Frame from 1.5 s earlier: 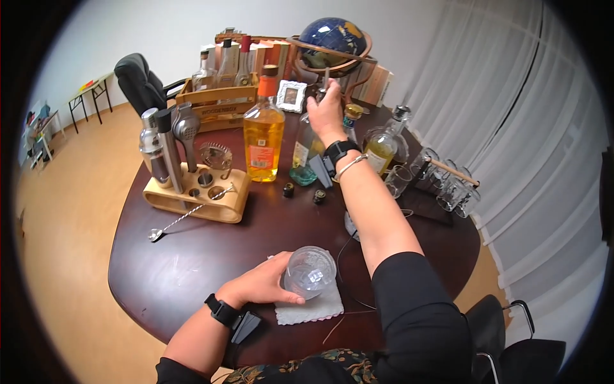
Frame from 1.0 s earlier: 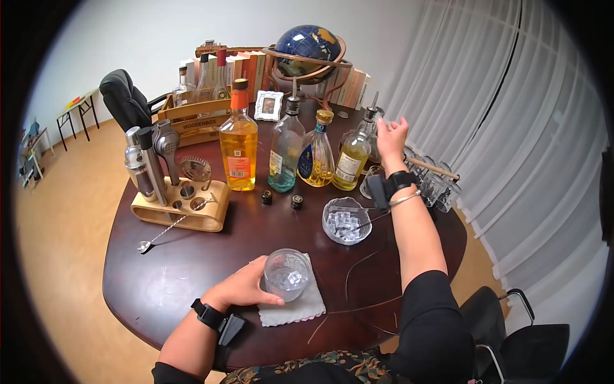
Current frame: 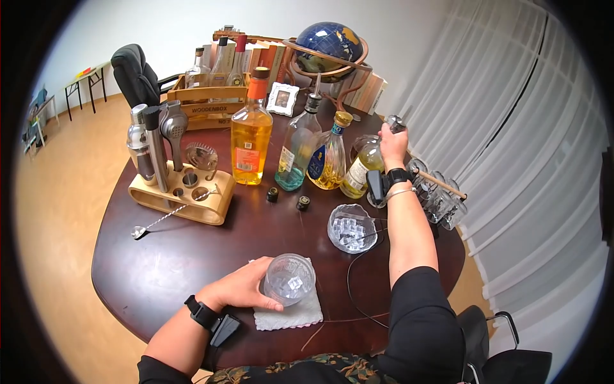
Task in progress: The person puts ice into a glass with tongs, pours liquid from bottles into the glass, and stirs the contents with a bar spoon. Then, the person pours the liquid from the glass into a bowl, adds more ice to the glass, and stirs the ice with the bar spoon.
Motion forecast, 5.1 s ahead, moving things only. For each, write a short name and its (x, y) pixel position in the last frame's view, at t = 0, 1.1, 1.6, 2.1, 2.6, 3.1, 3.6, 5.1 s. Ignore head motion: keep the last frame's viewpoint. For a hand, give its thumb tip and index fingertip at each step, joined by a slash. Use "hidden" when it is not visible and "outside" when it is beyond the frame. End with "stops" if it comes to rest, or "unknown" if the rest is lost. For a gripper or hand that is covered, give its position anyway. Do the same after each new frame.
yellow whisky bottle with pour spout: (365, 168) (398, 302) (387, 295) (385, 297) (383, 298) stops
right hand: (385, 122)/(390, 123) (410, 221)/(410, 226) (401, 222)/(403, 223) (400, 222)/(404, 221) (401, 217)/(406, 213) (407, 213)/(409, 209) (409, 212)/(412, 209) (409, 215)/(422, 197)

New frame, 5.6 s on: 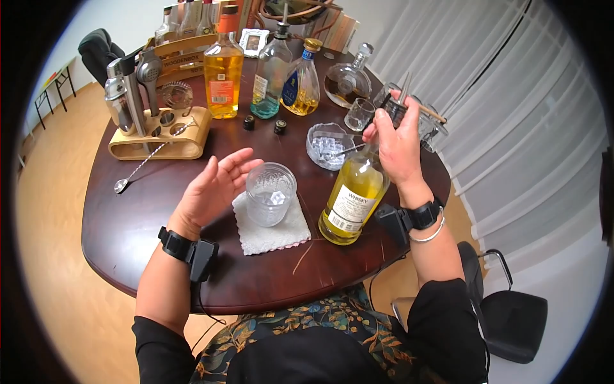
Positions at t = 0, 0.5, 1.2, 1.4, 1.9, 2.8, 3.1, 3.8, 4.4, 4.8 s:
yellow whisky bottle with pour spout: (359, 190) (367, 194) (379, 214) (378, 214) (380, 210) stops
left hand: (212, 153)/(254, 151) (215, 157)/(253, 153) (217, 162)/(253, 153) (217, 165)/(252, 154) stops
right hand: (378, 111)/(389, 95) (356, 130)/(363, 104) (346, 178)/(336, 149) (344, 183)/(331, 154) (348, 184)/(329, 160) (351, 182)/(330, 159) unknown

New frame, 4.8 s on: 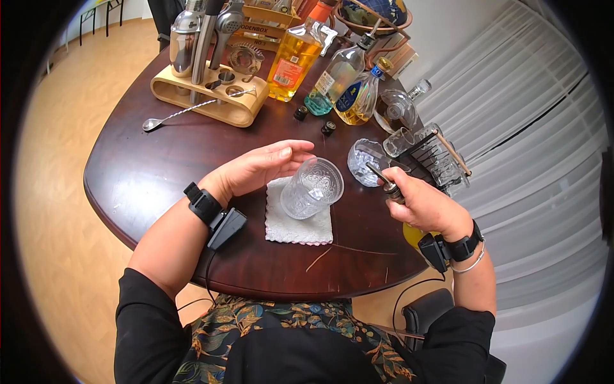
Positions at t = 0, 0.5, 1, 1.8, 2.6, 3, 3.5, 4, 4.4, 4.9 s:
yellow whisky bottle with pour spout: (413, 234) (413, 235) (412, 232) (433, 123) (402, 105) (389, 109) (387, 111) (397, 109) stops
textured clear mixing glass with ice: (312, 189) (312, 189) (312, 189) (312, 189) (313, 189) (313, 189) (313, 190) (314, 187) (313, 187) (352, 163)
right hand: (392, 205)/(383, 177) (391, 205)/(382, 178) (395, 194)/(393, 167) (483, 74)/(492, 72) (435, 71)/(446, 71) (416, 75)/(426, 75) (412, 75)/(424, 76) (379, 152)/(384, 116) (305, 220)/(332, 156) (370, 167)/(364, 139)

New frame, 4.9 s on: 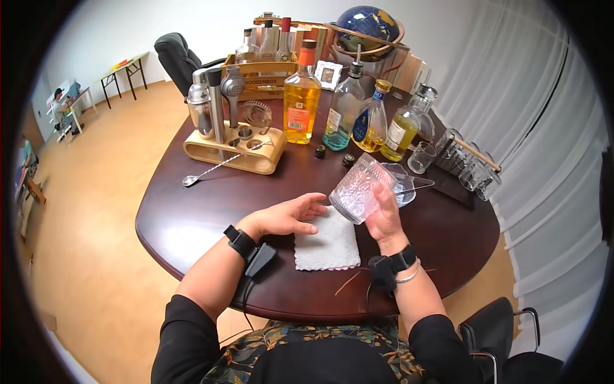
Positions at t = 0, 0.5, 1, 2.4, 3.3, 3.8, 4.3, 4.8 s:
textured clear mixing glass with ice: (362, 189) (380, 184) (362, 179) (392, 183) (386, 185) (385, 185) (344, 201) (398, 179)
right hand: (372, 190)/(370, 164) (374, 191)/(391, 159) (350, 197)/(385, 153) (398, 186)/(401, 158) (397, 190)/(397, 159) (396, 187)/(394, 160) (344, 215)/(364, 174) (423, 172)/(399, 159)

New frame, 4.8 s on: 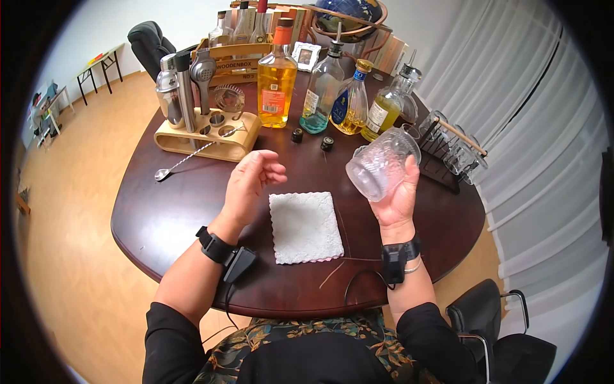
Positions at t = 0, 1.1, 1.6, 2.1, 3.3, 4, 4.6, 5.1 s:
textured clear mixing glass with ice: (382, 164) (333, 183) (362, 178) (357, 182) (337, 165) (334, 172) (321, 153) (336, 159)
left hand: (254, 153)/(275, 156) (291, 195)/(300, 168) (359, 216)/(351, 154) (338, 213)/(343, 168) (275, 156)/(280, 152) (238, 133)/(253, 134) (246, 137)/(260, 140) (250, 140)/(261, 144)
right hand: (409, 156)/(384, 142) (333, 203)/(355, 157) (381, 181)/(370, 147) (355, 202)/(367, 151) (319, 190)/(359, 139) (323, 181)/(356, 129) (310, 173)/(353, 122) (321, 174)/(360, 131)

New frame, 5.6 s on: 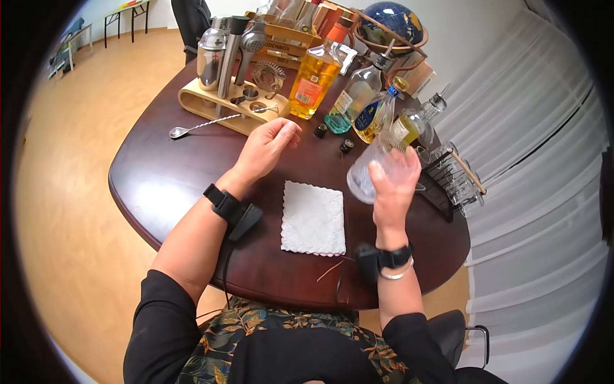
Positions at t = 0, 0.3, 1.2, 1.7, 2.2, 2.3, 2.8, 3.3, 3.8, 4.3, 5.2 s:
textured clear mixing glass with ice: (380, 167) (361, 166) (360, 161) (368, 158) (382, 162) (369, 187) (362, 183) (327, 198) stops
twisted metal bar spoon: (219, 119) (219, 119) (219, 119) (219, 119) (219, 119) (219, 119) (219, 119) (219, 119) (227, 117) (244, 119) (292, 101)
left hand: (294, 126)/(300, 134) (295, 129)/(300, 137) (296, 129)/(303, 138) (297, 130)/(303, 139) (298, 130)/(303, 140) (298, 131)/(304, 140) (289, 121)/(295, 128) (271, 114)/(270, 111) (216, 125)/(212, 108) (226, 129)/(226, 126) (247, 120)/(242, 118)
right hand: (367, 170)/(402, 148) (349, 181)/(392, 142) (348, 174)/(394, 141) (353, 165)/(394, 142) (372, 166)/(406, 148) (359, 190)/(390, 161) (350, 188)/(382, 161) (311, 214)/(348, 177) (359, 209)/(358, 176) (370, 159)/(366, 146) (351, 72)/(345, 75)

